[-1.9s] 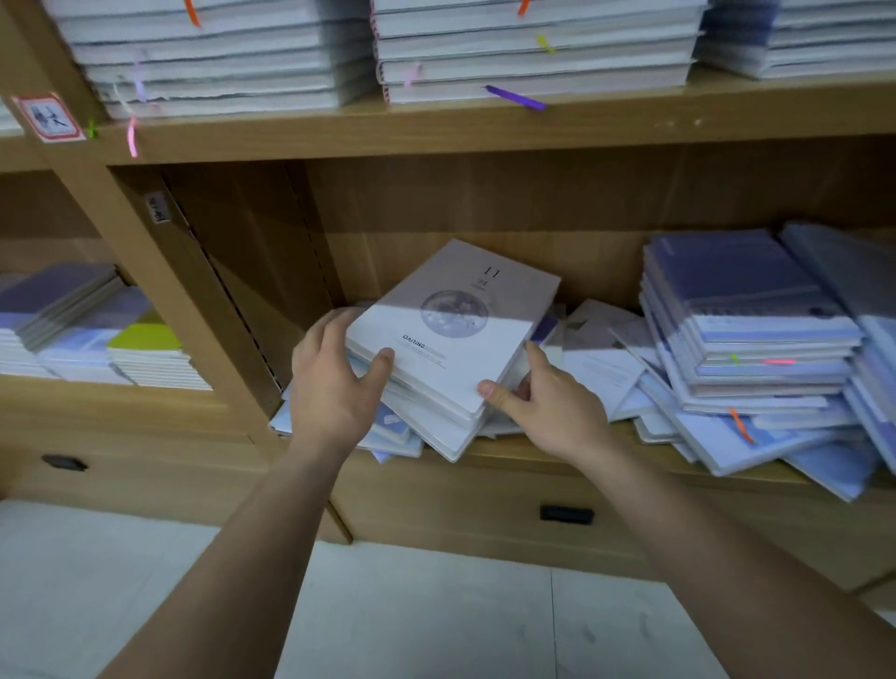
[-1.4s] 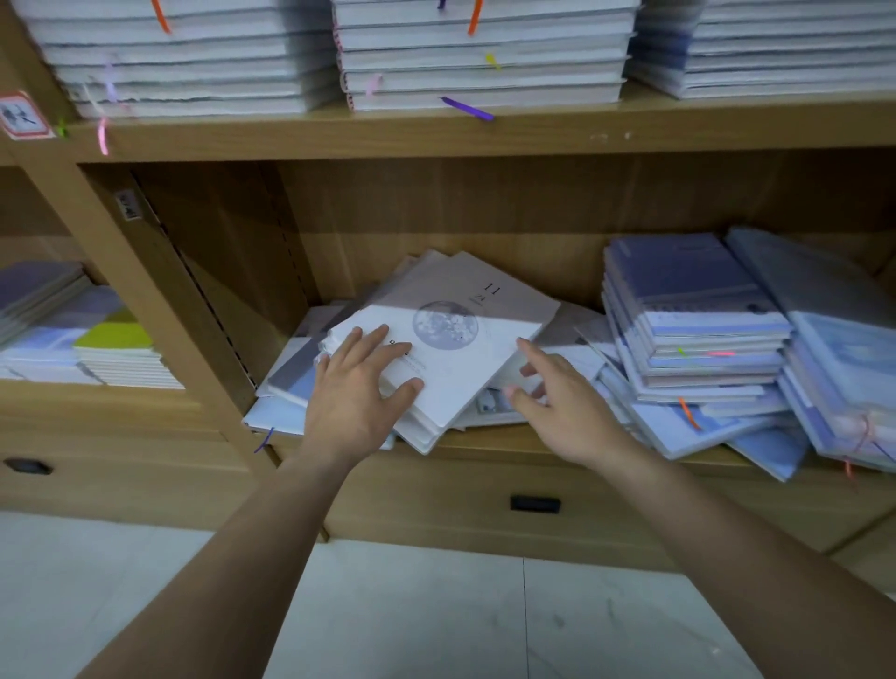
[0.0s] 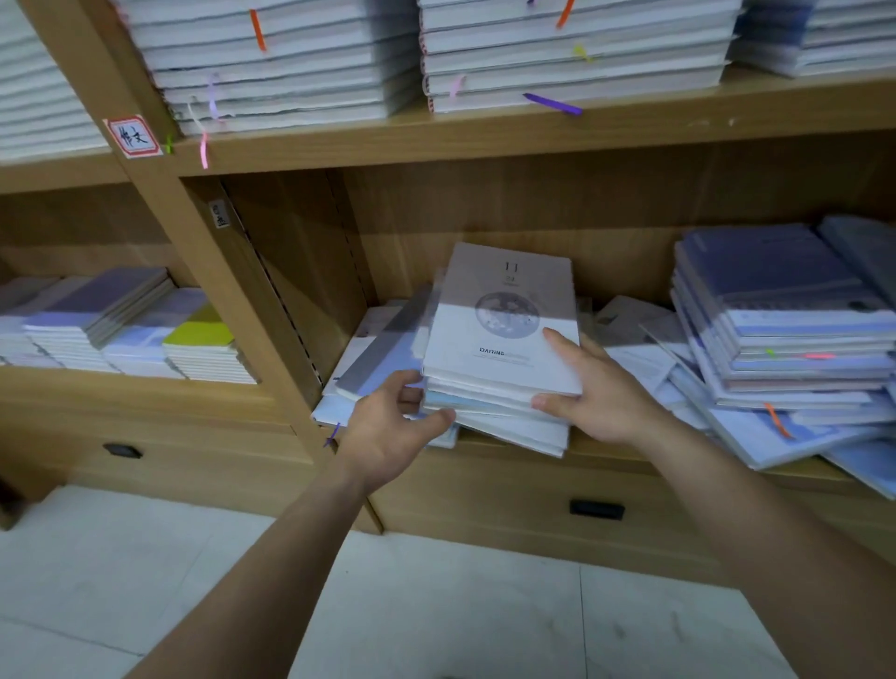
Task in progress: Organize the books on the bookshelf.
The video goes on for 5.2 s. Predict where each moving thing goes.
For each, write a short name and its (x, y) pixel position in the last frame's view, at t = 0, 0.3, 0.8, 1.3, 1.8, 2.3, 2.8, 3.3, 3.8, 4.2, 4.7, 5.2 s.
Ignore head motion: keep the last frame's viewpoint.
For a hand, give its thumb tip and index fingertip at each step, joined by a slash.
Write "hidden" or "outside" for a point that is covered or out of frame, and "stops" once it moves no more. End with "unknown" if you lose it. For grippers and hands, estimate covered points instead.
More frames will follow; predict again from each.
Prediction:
white notebooks with round emblem: (504, 319) (527, 316) (527, 317) (529, 311) (528, 315) (517, 322) (518, 318) (516, 315) (523, 322) stops
grey notebook with dark spine: (427, 329) (427, 329) (427, 329) (427, 329) (432, 326) (412, 336) (404, 340) (395, 343) (383, 365) (384, 399) (401, 425) (401, 435)
left hand: (450, 408)/(423, 376) (508, 434)/(499, 393) (442, 378)/(434, 363) (442, 343)/(431, 339) (443, 331)/(433, 350) (425, 339)/(407, 346) (406, 356)/(396, 375) (402, 362)/(375, 353) (371, 366)/(349, 368) (377, 407)/(358, 391) (363, 421)/(344, 420) (373, 403)/(359, 421)
right hand: (532, 395)/(550, 325) (578, 383)/(577, 331) (503, 357)/(510, 326) (478, 365)/(492, 304) (478, 369)/(494, 303) (451, 414)/(480, 310) (448, 400)/(477, 300) (444, 394)/(480, 297) (449, 397)/(484, 303) stops

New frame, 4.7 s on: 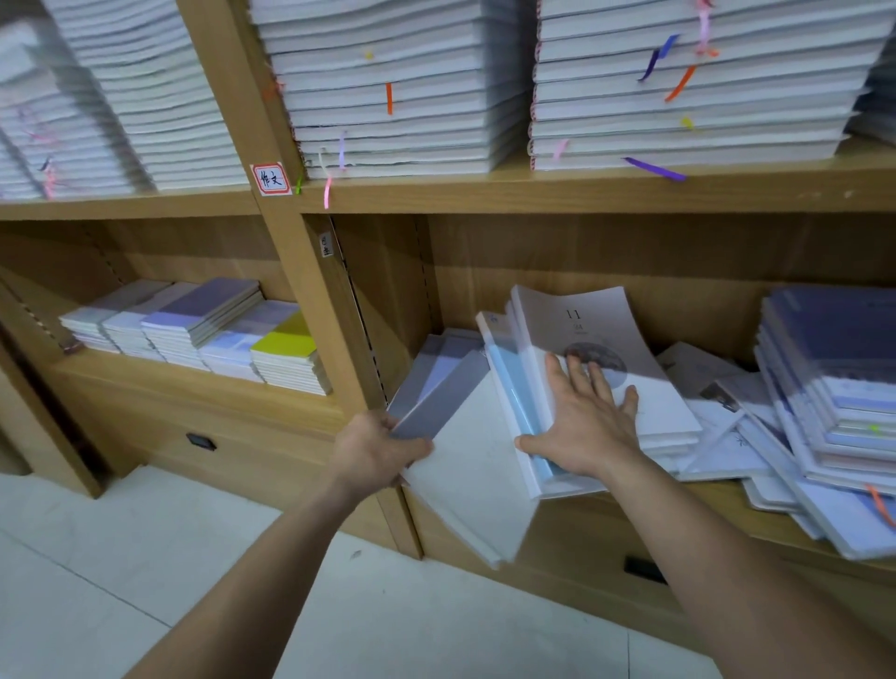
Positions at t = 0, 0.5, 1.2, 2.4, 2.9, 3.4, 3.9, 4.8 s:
grey notebook with dark spine: (469, 455) (472, 462) (435, 489) (581, 363) (586, 371) (583, 390) (584, 369) (605, 362)
blue notebook with grey spine and white sticker: (431, 371) (431, 371) (431, 371) (431, 371) (431, 371) (431, 371) (431, 371) (423, 433)
left hand: (428, 445)/(409, 442) (439, 429)/(424, 445) (371, 459)/(359, 482) (516, 384)/(508, 397) (555, 403)/(528, 381) (544, 419)/(543, 385) (563, 393)/(523, 365) (402, 466)/(362, 453)
right hand: (515, 432)/(555, 345) (512, 428)/(553, 344) (515, 431)/(548, 348) (636, 426)/(637, 390) (644, 386)/(658, 366) (641, 407)/(632, 369) (661, 363)/(648, 369) (503, 463)/(526, 368)

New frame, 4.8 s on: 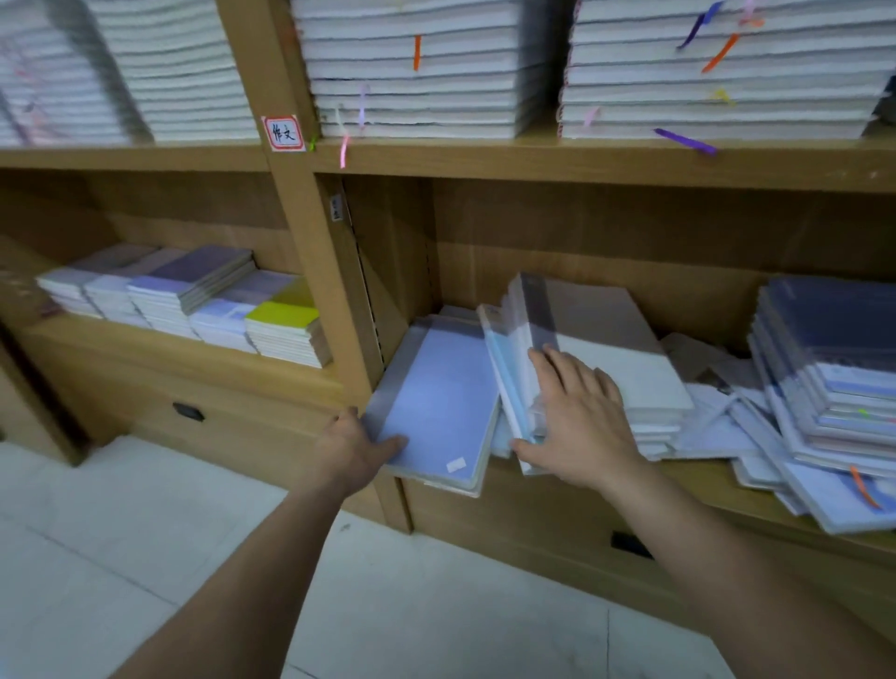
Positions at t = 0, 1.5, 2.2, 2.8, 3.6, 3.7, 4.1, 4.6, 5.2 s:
blue notebook with grey spine and white sticker: (437, 400) (418, 419) (536, 346) (637, 343) (622, 330) stops
small white notebook with photos: hidden hidden hidden (449, 369) (449, 369) (449, 369) (449, 369) (455, 374) (423, 388)
left hand: (404, 438)/(362, 425) (378, 402)/(354, 392) (471, 359)/(445, 362) (569, 399)/(525, 339) (431, 415)/(399, 387) (428, 415)/(391, 384) (452, 425)/(425, 407) (436, 399)/(400, 390) (401, 402)/(389, 404)
right hand: (507, 436)/(533, 345) (525, 442)/(542, 352) (630, 383)/(627, 350) (644, 407)/(659, 357) (550, 389)/(554, 341) (542, 404)/(551, 343) (540, 409)/(553, 344) stops

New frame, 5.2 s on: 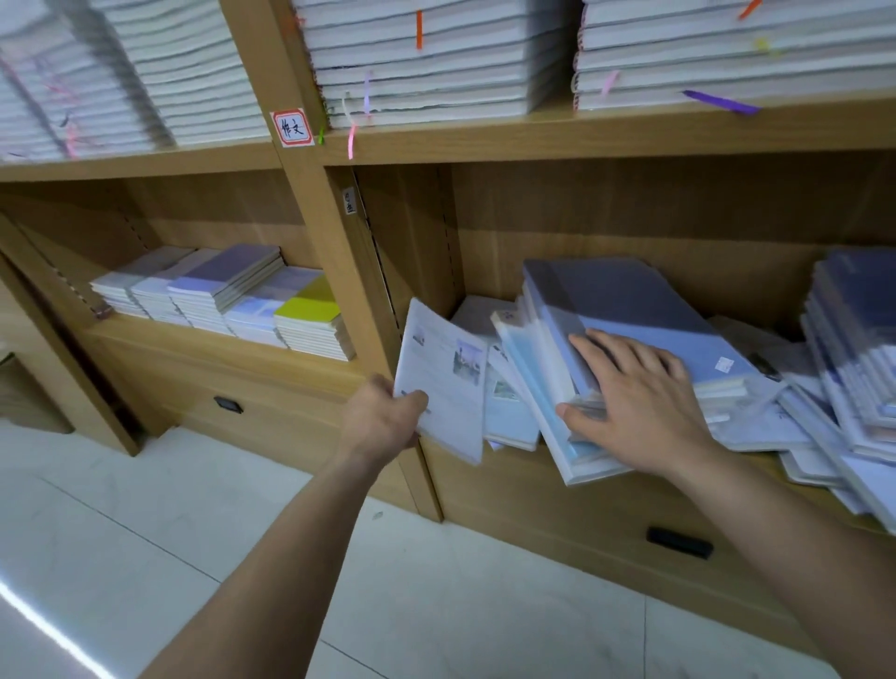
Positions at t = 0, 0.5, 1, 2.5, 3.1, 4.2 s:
small white notebook with photos: (442, 381) (432, 374) (660, 343) outside stops
large light blue notebook with ribbon: (507, 399) (507, 399) (507, 399) (507, 399) (479, 369) (478, 369)
left hand: (421, 395)/(409, 397) (403, 400)/(397, 377) (653, 389)/(633, 369) (470, 402)/(440, 378) (440, 410)/(407, 391) (413, 377)/(407, 393)
right hand: (561, 402)/(577, 331) (559, 403)/(581, 336) (782, 386)/(777, 359) (608, 401)/(624, 332) (562, 473)/(589, 346) (559, 482)/(582, 353)

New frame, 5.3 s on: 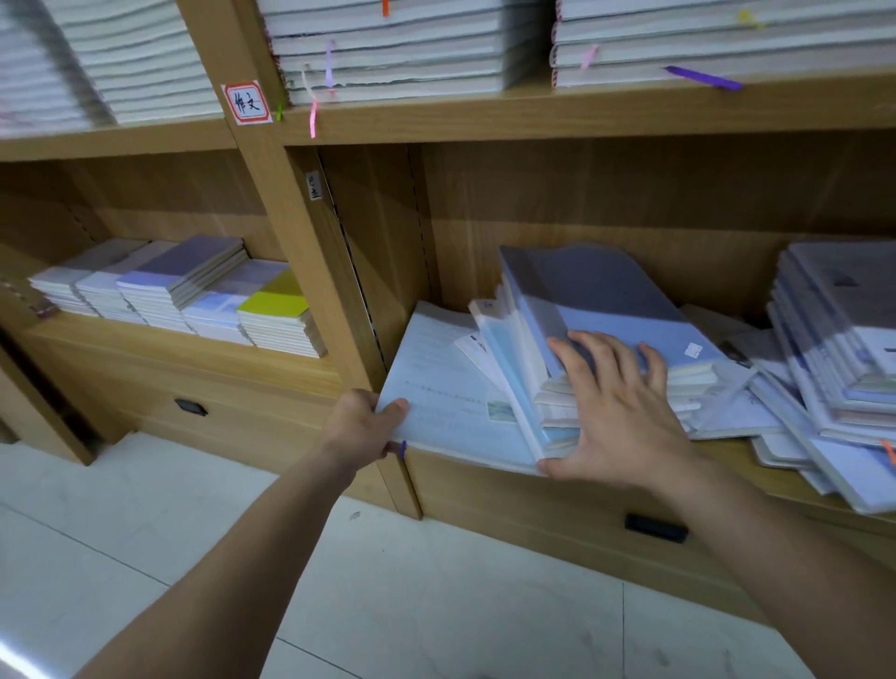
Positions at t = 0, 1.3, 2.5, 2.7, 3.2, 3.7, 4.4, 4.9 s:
large light blue notebook with ribbon: (451, 392) (405, 451) (614, 350) (614, 352) outside outside outside outside
left hand: (403, 396)/(398, 414) (355, 435)/(321, 427) (548, 377)/(537, 346) (531, 372)/(525, 358) (878, 426)/(839, 362) outside outside outside
right hand: (539, 469)/(557, 341) (526, 464)/(549, 337) (682, 340)/(678, 346) (666, 365)/(674, 355) outside outside outside outside

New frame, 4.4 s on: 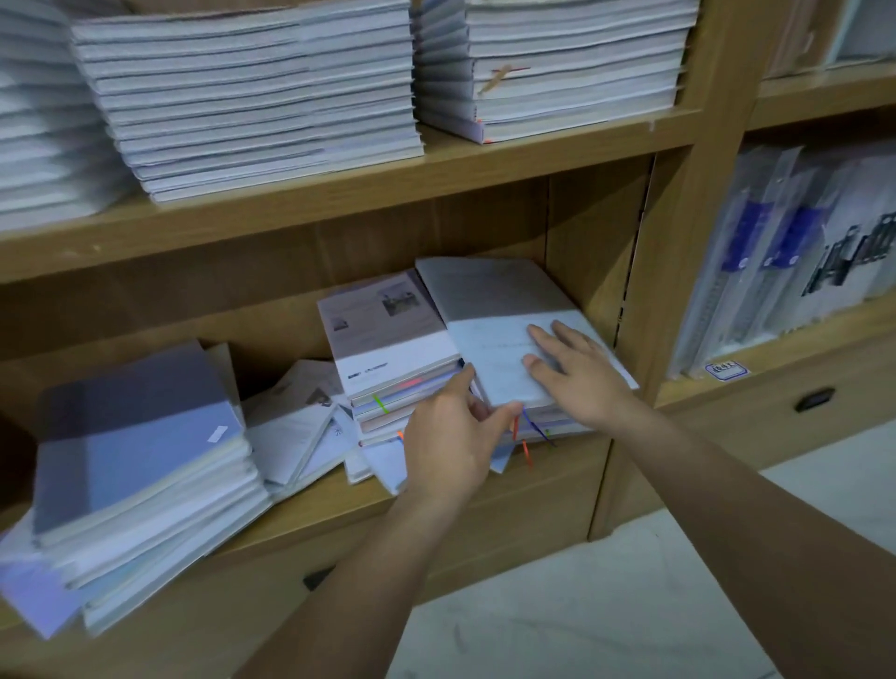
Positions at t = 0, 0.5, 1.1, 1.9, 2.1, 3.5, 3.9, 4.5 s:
large light blue notebook with ribbon: (515, 329) (521, 332) (522, 329) (337, 317) hidden hidden hidden hidden
white notebook marked 6: (20, 539) (20, 539) (20, 539) (20, 539) (20, 539) (7, 581) (28, 574) (11, 604)
left hand: (516, 397)/(485, 382) (485, 416)/(455, 356) (275, 470)/(275, 434) outside outside (8, 618)/outside (3, 600)/outside (11, 609)/(2, 651)
right hand: (527, 355)/(531, 324) (505, 376)/(518, 328) (461, 372)/(475, 333) (53, 573)/(91, 469) (64, 600)/(87, 471) (98, 633)/(100, 477) (94, 632)/(106, 481) (83, 629)/(98, 483)

